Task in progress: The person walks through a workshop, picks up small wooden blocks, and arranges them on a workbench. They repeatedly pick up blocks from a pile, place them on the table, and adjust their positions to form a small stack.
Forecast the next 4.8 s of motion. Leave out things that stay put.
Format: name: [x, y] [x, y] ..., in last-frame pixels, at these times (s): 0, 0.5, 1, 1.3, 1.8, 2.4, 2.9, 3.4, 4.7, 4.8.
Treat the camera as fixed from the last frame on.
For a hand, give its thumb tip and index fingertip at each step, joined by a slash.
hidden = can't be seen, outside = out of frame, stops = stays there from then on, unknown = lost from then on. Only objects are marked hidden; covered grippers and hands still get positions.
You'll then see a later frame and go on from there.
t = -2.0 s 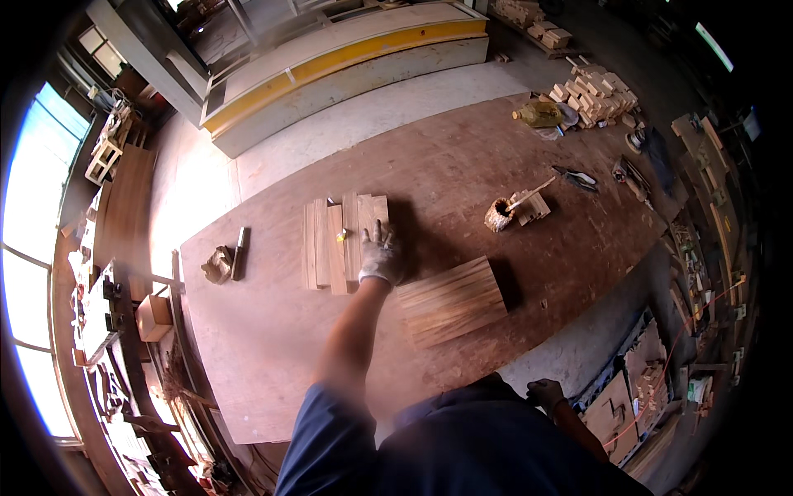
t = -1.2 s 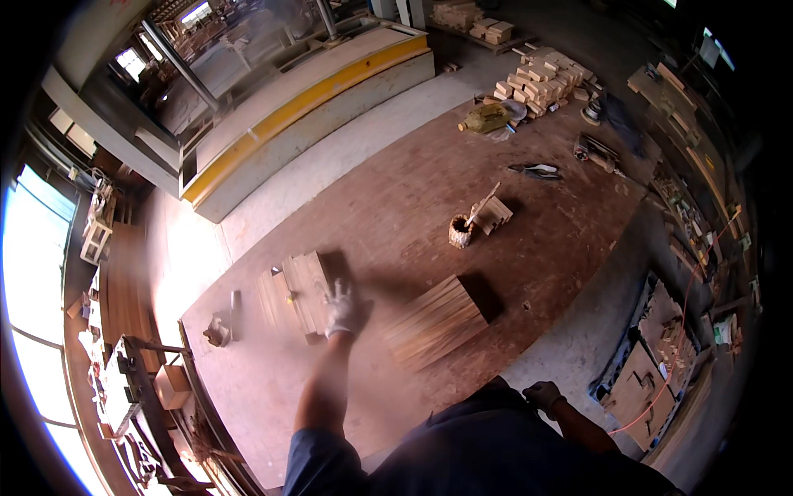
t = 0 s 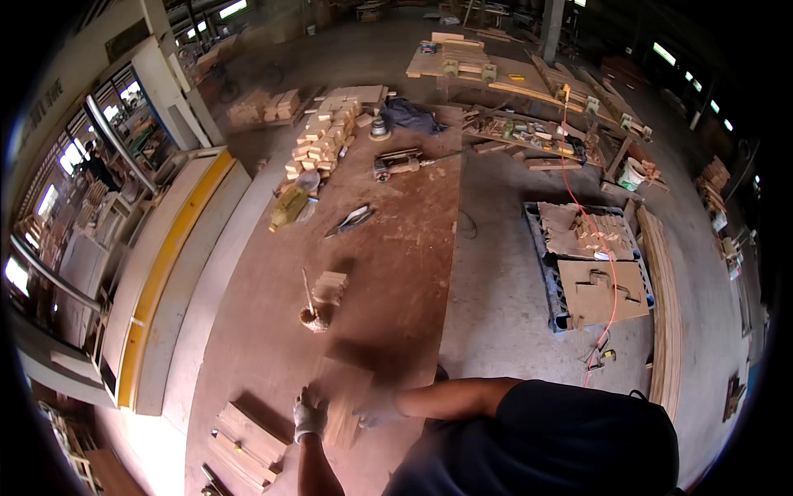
left hand: [326, 402]/[303, 387] [363, 418]/[343, 404] [426, 427]/[420, 419] [435, 432]/[426, 425] [471, 416]/[467, 404] [472, 398]/[469, 398] [479, 391]/[474, 389] [485, 392]/[480, 389] [511, 371]/[517, 356] [492, 371]/[499, 360]
right hand: [351, 411]/[350, 416] [421, 412]/[420, 405] [505, 417]/[512, 421] [509, 420]/[514, 420] [537, 425]/[538, 430] [502, 394]/[504, 390] [480, 394]/[481, 382] [465, 379]/[466, 373] [528, 378]/[530, 371] [481, 381]/[483, 374]

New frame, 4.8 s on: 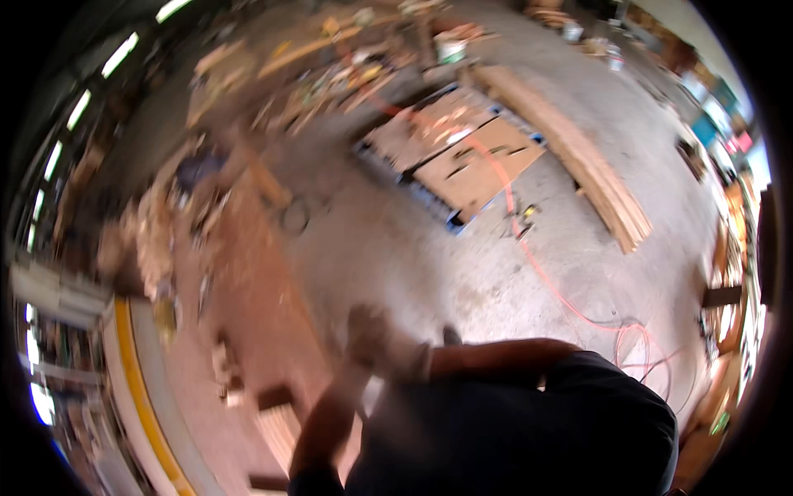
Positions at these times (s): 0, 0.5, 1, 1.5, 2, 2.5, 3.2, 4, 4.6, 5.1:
left hand: [384, 332]/[383, 319] [336, 269]/[337, 264] [330, 270]/[334, 264] [330, 272]/[332, 261] [327, 287]/[357, 258] [345, 298]/[351, 252] [375, 297]/[362, 280] [399, 344]/[390, 330] [383, 320]/[372, 307] [364, 290]/[352, 279]
right hand: [354, 360]/[352, 353] [361, 358]/[365, 349] [363, 356]/[363, 348] [355, 365]/[354, 358] [355, 364]/[345, 364] [353, 383]/[352, 385] [348, 347]/[347, 338] [399, 336]/[403, 323] [348, 371]/[340, 356] [360, 361]/[362, 353]

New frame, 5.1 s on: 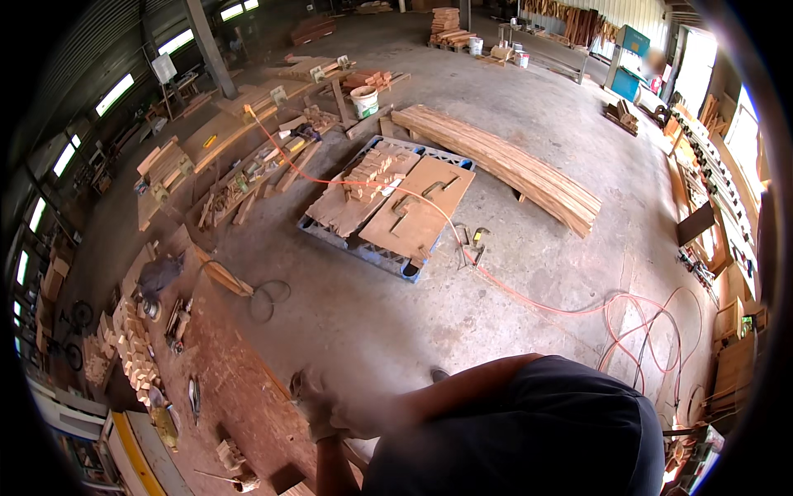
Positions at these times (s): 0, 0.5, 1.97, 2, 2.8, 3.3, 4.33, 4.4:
left hand: [324, 374]/[310, 367] [316, 378]/[312, 374] [386, 480]/[385, 480] [383, 482]/[382, 482] outside outside outside outside
right hand: [343, 436]/[343, 428] [369, 418]/[369, 414] [427, 358]/[432, 356] [424, 362]/[429, 360] [318, 482]/[301, 475] [319, 479]/[310, 478] [309, 479]/[298, 479] [308, 480]/[297, 480]

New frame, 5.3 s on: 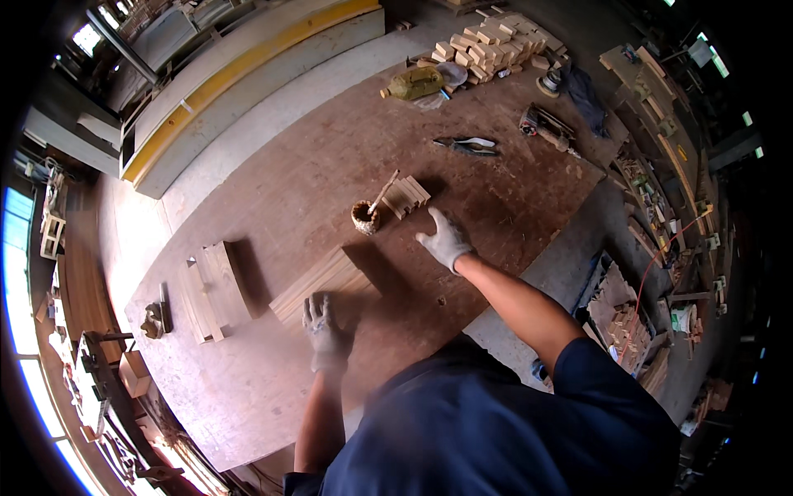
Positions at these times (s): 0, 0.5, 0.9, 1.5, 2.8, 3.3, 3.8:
bunch of small wooden blocks: [405, 196] [396, 202] [424, 242] [421, 247] stops
pneumatic nail gun: [546, 129] [546, 129] [546, 129] [546, 129] [543, 148] [499, 245] [467, 268]
left hand: [356, 320]/[327, 295] [355, 324]/[331, 297] [353, 325]/[328, 299] [352, 316]/[330, 295] [341, 332]/[319, 313] [353, 323]/[335, 300] [358, 330]/[333, 302]
right hand: [420, 236]/[433, 209] [397, 214]/[407, 185] [423, 260]/[427, 229] [451, 290]/[470, 255] [528, 169]/[536, 167] [472, 264]/[486, 260] [445, 285]/[460, 278]

